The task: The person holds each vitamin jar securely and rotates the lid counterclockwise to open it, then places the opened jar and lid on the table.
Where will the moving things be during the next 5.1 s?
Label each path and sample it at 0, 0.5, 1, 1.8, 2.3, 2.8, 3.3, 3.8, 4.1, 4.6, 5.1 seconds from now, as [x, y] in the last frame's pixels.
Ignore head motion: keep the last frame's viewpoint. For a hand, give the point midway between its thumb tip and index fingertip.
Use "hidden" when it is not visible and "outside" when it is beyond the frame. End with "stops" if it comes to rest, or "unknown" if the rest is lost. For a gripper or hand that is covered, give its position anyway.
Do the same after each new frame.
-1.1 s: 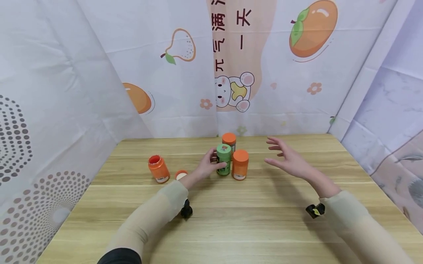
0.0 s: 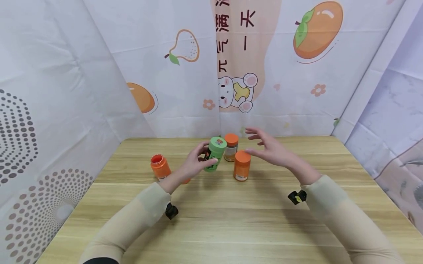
green vitamin jar: [213, 158] [212, 158] [212, 165] [213, 166] stops
green jar lid: [218, 144] [221, 147] [224, 155] [225, 159] [227, 160] [228, 161] [227, 162] stops
left hand: [214, 151] [214, 154] [217, 162] [220, 166] stops
right hand: [244, 140] [232, 143] [223, 152] [223, 161] [225, 164] stops

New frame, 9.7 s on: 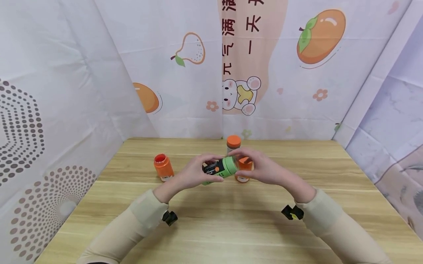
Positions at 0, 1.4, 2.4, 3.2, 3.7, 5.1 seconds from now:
green vitamin jar: [215, 169] [214, 170] [215, 169] [212, 170] [208, 169] [199, 164]
left hand: [223, 170] [222, 170] [222, 170] [218, 169] [213, 169] [199, 162]
right hand: [231, 167] [230, 167] [228, 166] [232, 163] [233, 161] [220, 164]

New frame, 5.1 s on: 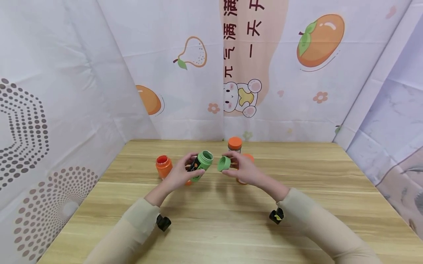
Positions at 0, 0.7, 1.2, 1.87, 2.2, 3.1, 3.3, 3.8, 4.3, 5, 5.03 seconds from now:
green jar lid: [224, 164] [219, 168] [216, 174] [213, 178] [212, 181] [211, 184] stops
right hand: [221, 165] [218, 170] [215, 176] [211, 179] [211, 182] [208, 186] [208, 186] [209, 186] [211, 182] [224, 173] [225, 173]

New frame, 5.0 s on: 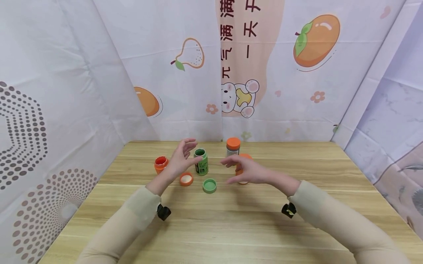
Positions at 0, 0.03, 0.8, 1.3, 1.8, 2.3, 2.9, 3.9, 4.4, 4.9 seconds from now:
orange vitamin jar with orange lid: [243, 169] [243, 169] [243, 169] [243, 169] [243, 169] [243, 169] [243, 169] [241, 168] [240, 168] [234, 164]
left hand: [196, 149] [197, 149] [211, 154] [221, 158] [231, 160] [239, 165] [241, 167] unknown
right hand: [222, 174] [223, 173] [247, 165] [259, 163] [265, 164] [272, 165] [277, 167] [285, 168] [275, 165] [263, 158]

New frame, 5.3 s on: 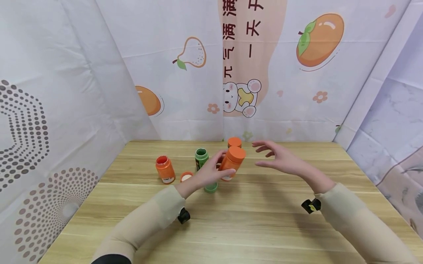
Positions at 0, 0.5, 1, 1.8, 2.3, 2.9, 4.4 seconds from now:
left hand: [233, 161] [229, 163] [231, 165] [233, 168] [234, 170] stops
right hand: [253, 154] [239, 156] [234, 159] [236, 163] [239, 165] [240, 158] [241, 162]

